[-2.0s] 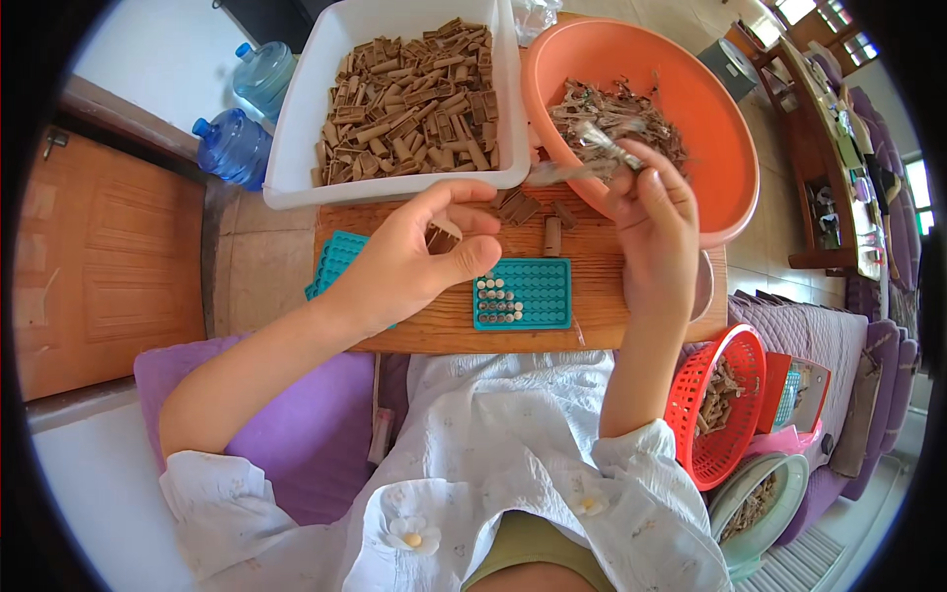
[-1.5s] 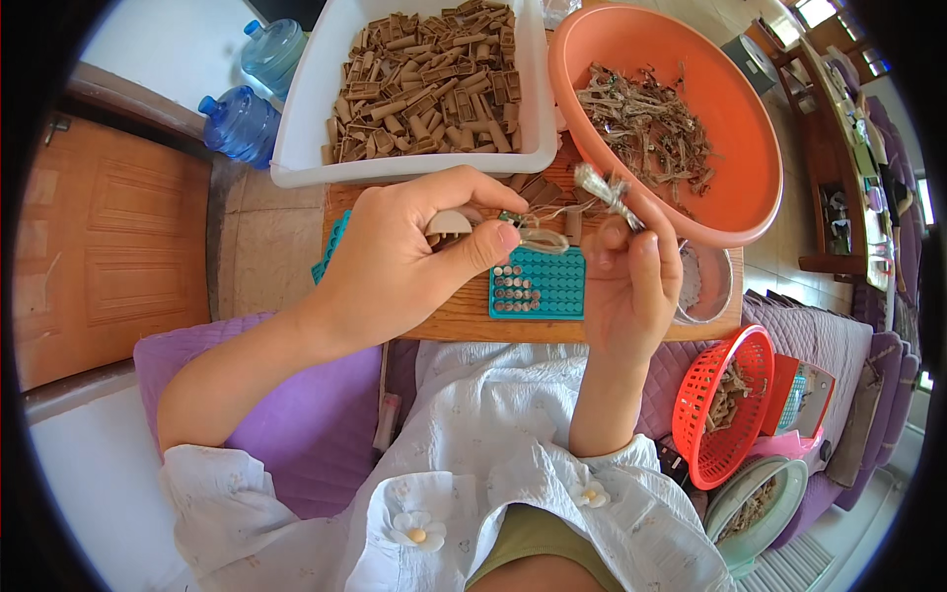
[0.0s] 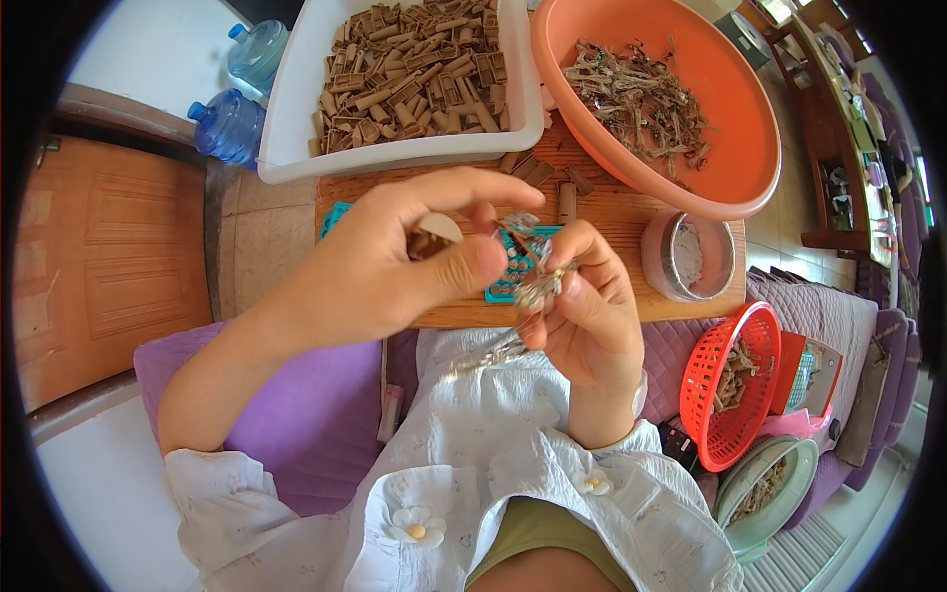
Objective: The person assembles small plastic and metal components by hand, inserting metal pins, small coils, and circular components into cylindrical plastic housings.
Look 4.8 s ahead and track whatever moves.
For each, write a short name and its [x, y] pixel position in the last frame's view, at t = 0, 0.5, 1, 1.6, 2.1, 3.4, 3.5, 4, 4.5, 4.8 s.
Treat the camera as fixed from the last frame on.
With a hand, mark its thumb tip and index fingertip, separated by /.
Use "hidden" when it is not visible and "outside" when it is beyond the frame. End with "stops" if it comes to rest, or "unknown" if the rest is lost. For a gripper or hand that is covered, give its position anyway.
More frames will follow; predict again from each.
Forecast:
brown plastic housing half: [434, 235] [433, 218] [430, 209] [434, 220] [445, 243] [475, 279] [475, 289] [415, 198] [450, 292] [471, 346]
silver wire bundle with circuit board: [539, 287] [516, 260] [586, 239] [547, 258] [571, 230] [563, 215] [546, 223] [530, 307] [562, 223] [537, 229]
silver wire bundle with circuit board: [488, 357] [515, 341] [607, 255] [587, 296] [602, 238] [601, 254] [584, 261] [590, 325] [617, 273] [566, 266]
left hand: [519, 261]/[522, 213] [495, 241]/[472, 218] [486, 236]/[464, 216] [485, 244]/[477, 223] [486, 266]/[482, 256] [530, 312]/[503, 250] [531, 316]/[510, 260] [480, 211]/[463, 228] [532, 330]/[525, 350] [529, 358]/[520, 371]
right hand: [577, 274]/[559, 264] [555, 256]/[537, 247] [623, 236]/[594, 215] [590, 259]/[576, 236] [606, 223]/[587, 202] [601, 223]/[587, 212] [587, 228]/[574, 216] [565, 264]/[536, 259] [616, 225]/[593, 212] [583, 217]/[577, 207]

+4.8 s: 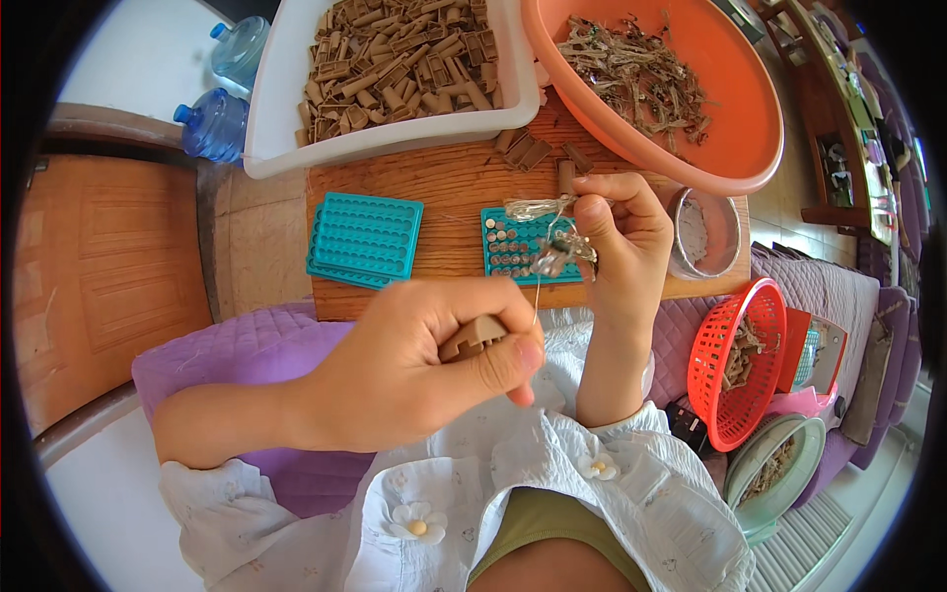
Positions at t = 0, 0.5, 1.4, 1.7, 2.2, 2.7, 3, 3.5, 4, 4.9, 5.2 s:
brown plastic housing half: [473, 339] [461, 283] [452, 276] [456, 285] [463, 300] [452, 295] hidden hidden hidden hidden hidden
silver wire bundle with circuit board: [539, 209] [547, 222] [626, 222] [628, 206] [566, 217] [561, 195] [574, 207] [576, 287] [547, 330] [581, 265] [593, 281]
silver wire bundle with circuit board: [571, 247] [584, 282] [620, 272] [649, 264] [624, 274] [589, 263] [614, 268] [596, 352] [591, 342] [583, 326] [557, 318]
left hand: [537, 349]/[526, 362] [536, 306]/[501, 265] [501, 257]/[477, 233] [519, 315]/[495, 269] [526, 314]/[490, 263] [511, 292]/[484, 253] [472, 254]/[476, 238] [456, 276]/[486, 286] [468, 304]/[489, 341] [477, 271]/[477, 241] [474, 291]/[486, 265]
right hand: [587, 195]/[579, 185] [602, 225]/[594, 207] [675, 234]/[655, 204] [658, 212]/[633, 190] [623, 224]/[589, 200] [613, 217]/[610, 196] [625, 225]/[596, 195] [682, 337]/[538, 273] [545, 286]/[488, 306] [608, 230]/[551, 228] [597, 238]/[545, 230]

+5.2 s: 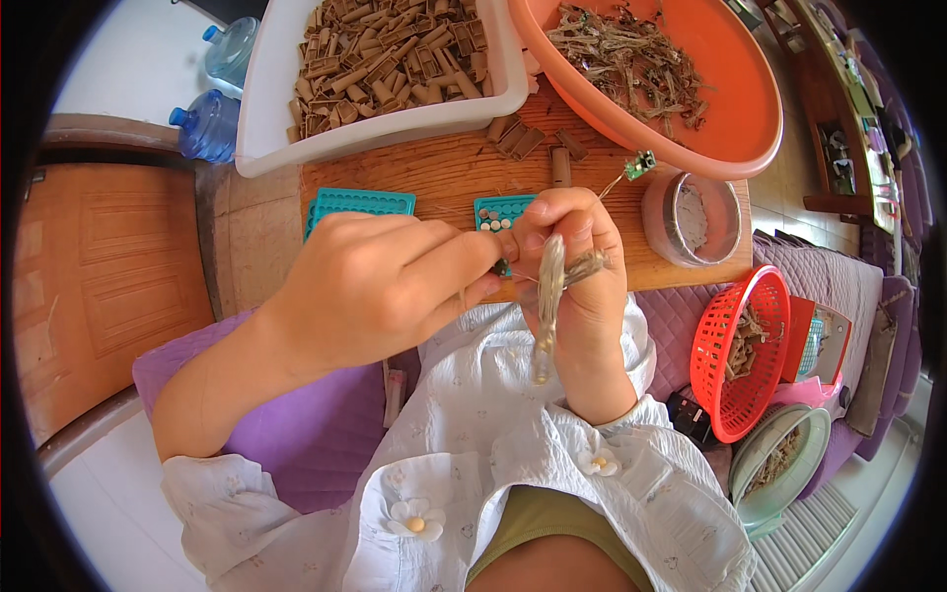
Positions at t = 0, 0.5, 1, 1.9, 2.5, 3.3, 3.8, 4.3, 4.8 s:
brown plastic housing half: hidden hidden hidden [440, 278] [417, 246] [415, 264] [417, 259] [418, 253] [420, 248]
silver wire bundle with circuit board: [583, 268] [560, 264] [573, 259] [520, 293] [512, 246] [511, 196] [544, 235] [513, 254] [510, 229]
silver wire bundle with circuit board: [547, 306] [495, 220] [506, 257] [474, 260] [453, 223] [448, 251] [454, 267] [473, 240] [492, 214]
left hand: [462, 280]/[473, 253] [510, 318]/[510, 340] [508, 266]/[490, 259] [503, 282]/[475, 251] [492, 256]/[465, 233] [489, 274]/[454, 233] [466, 255]/[451, 240] [425, 242]/[423, 256] [452, 253]/[433, 234]
right hand: [586, 222]/[532, 215] [576, 220]/[554, 199] [607, 211]/[565, 202] [525, 227]/[500, 225] [488, 259]/[499, 198] [599, 330]/[556, 166] [558, 283]/[643, 156] [530, 264]/[539, 226] [534, 241]/[546, 218]

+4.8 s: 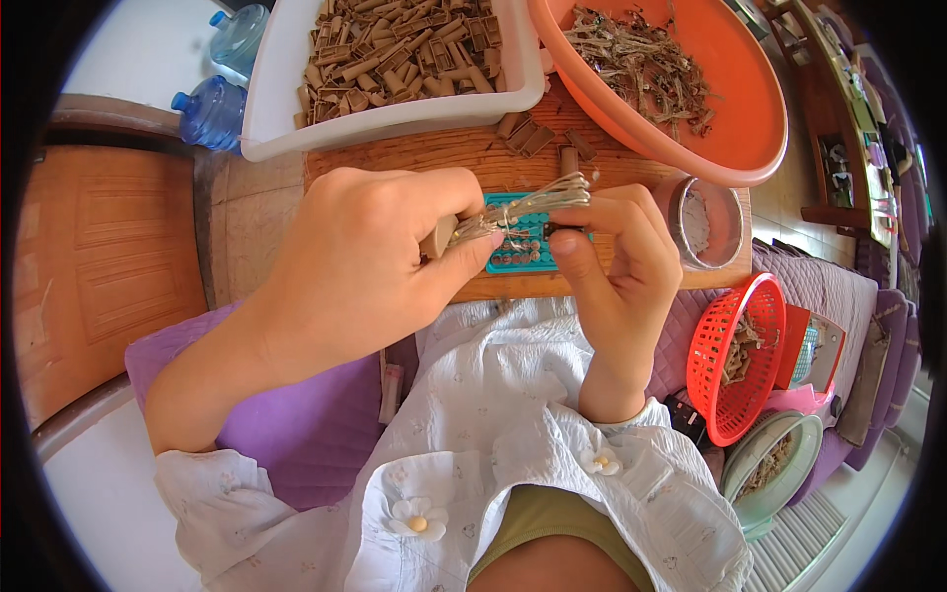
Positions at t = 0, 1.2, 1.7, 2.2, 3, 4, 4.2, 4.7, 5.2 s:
brown plastic housing half: [438, 237] hidden [474, 210] [451, 233] [472, 217] [484, 195] [471, 195] [482, 204] [502, 227]
silver wire bundle with circuit board: [530, 222] [582, 224] [584, 215] [535, 239] [551, 219] [495, 236] [508, 301] [470, 282] hidden
silver wire bundle with circuit board: [518, 204] [474, 183] [465, 174] [457, 166] stops
left hand: [470, 243]/[452, 223] [452, 194]/[439, 196] [533, 236]/[526, 181] [520, 262]/[510, 221] [497, 214]/[510, 179] [504, 215]/[500, 150] [479, 191]/[477, 130] [477, 184]/[488, 140] [501, 245]/[518, 198]
right hand: [551, 235]/[565, 212] [662, 179]/[676, 130] [575, 224]/[582, 186] [536, 247]/[546, 220] [551, 233]/[576, 205] [501, 255]/[511, 226] [491, 245]/[519, 187] [496, 249]/[539, 171] [480, 246]/[516, 170]

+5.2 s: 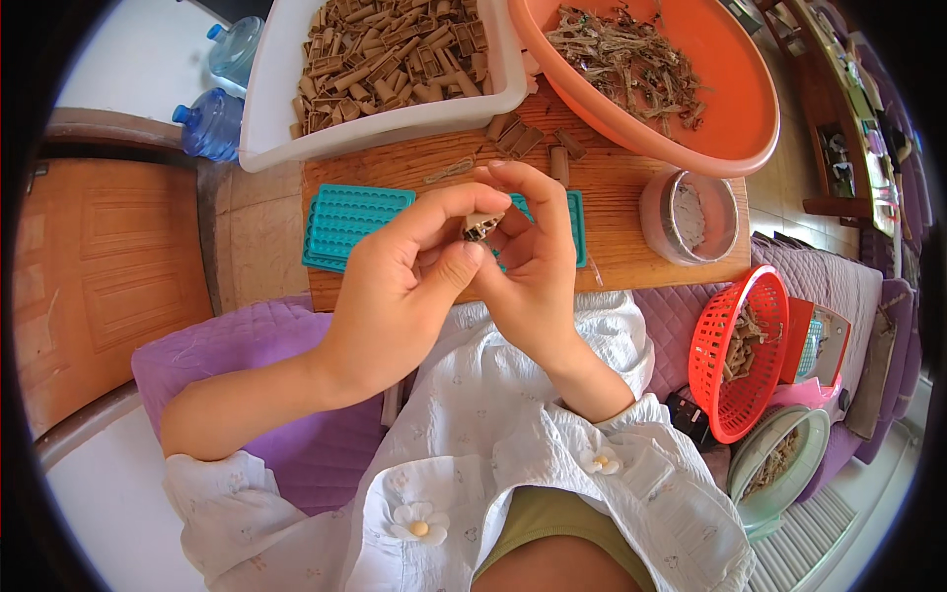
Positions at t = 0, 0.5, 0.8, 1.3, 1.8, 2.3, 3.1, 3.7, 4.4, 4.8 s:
brown plastic housing half: [479, 226] [429, 238] [458, 294] [447, 293] [446, 309] [446, 293] [465, 301] [447, 284] [446, 282] [457, 291]
silver button battery: [525, 245] [525, 245] [523, 251] [519, 264] [450, 300] hidden hidden hidden hidden hidden
silver button battery: [524, 254] [524, 254] [524, 254] [524, 254] [524, 254] [528, 257] [481, 305] [449, 286] [449, 285] [458, 293]
silver button battery: [513, 235] [513, 235] [513, 235] [513, 235] [513, 235] [513, 235] [513, 235] [513, 235] [518, 237] [512, 292]
left hand: [478, 245]/[494, 198] [432, 229]/[452, 200] [456, 291]/[480, 266] [455, 290]/[470, 256] [446, 302]/[470, 279] [441, 308]/[469, 278] [461, 324]/[478, 280] [442, 299]/[466, 265] [441, 298]/[469, 269] [454, 310]/[472, 274]
right hand: [462, 246]/[493, 171] [553, 217]/[553, 188] [534, 247]/[532, 225] [517, 267]/[536, 232] [496, 295]/[501, 273] [539, 262]/[540, 244] [475, 302]/[487, 295] [484, 296]/[485, 267] [524, 241]/[525, 235] [497, 282]/[508, 272]

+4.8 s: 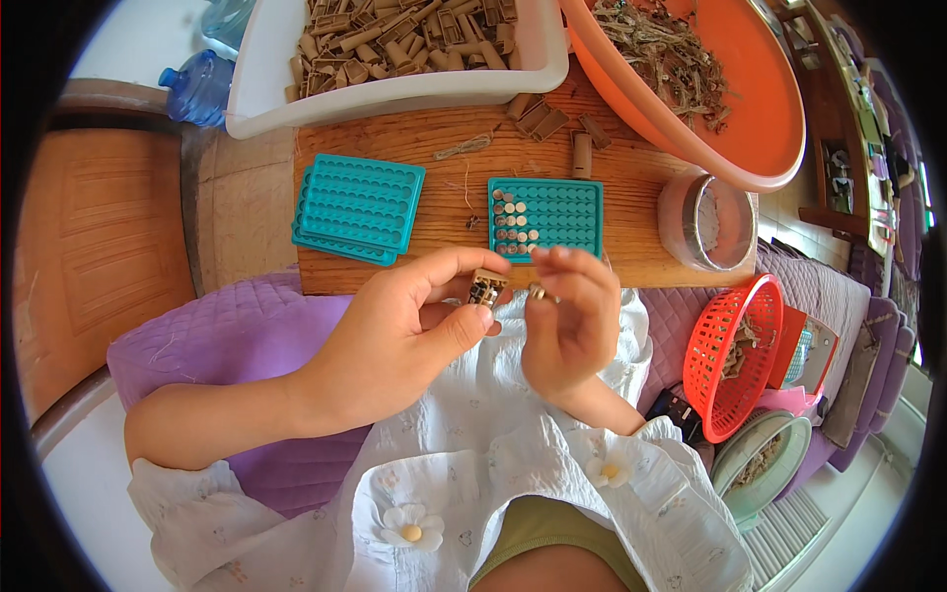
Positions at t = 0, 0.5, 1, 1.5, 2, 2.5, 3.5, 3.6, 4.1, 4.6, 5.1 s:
brown plastic housing half: [485, 292] [469, 288] [494, 334] [489, 306] [480, 276] [485, 266] [478, 231] [470, 235] [493, 273] [450, 261] [487, 286]
silver wire bundle with circuit board: hidden hidden hidden hidden hidden hidden [436, 189] [438, 195] [466, 210] hidden hidden
brown plastic housing half: [595, 132] [595, 132] [595, 132] [596, 134] [633, 171] [615, 207] [499, 239] [473, 260] [500, 292] [461, 272] [501, 292]
silver button battery: [487, 295] hidden hidden hidden [485, 268] hidden hidden hidden hidden hidden hidden
silver button battery: [537, 292] [475, 290] [479, 281] [483, 272] [488, 261] hidden hidden hidden hidden hidden hidden
left hand: [484, 315]/[502, 272] [470, 309]/[483, 273] [478, 357]/[495, 330] [485, 326]/[509, 304] [471, 272]/[498, 244] [483, 281]/[498, 241] [477, 261]/[492, 201] [486, 268]/[490, 196] [535, 348]/[510, 268] [448, 215]/[490, 229] [501, 298]/[516, 292]
right hand: [523, 280]/[540, 272] [483, 299]/[498, 289] [508, 314]/[504, 258] [604, 150]/[605, 119] [615, 174]/[618, 155] [640, 213]/[627, 164] [454, 270]/[476, 234] [443, 271]/[468, 237] [426, 306]/[433, 285] [712, 217]/[715, 208] [706, 200]/[710, 189]

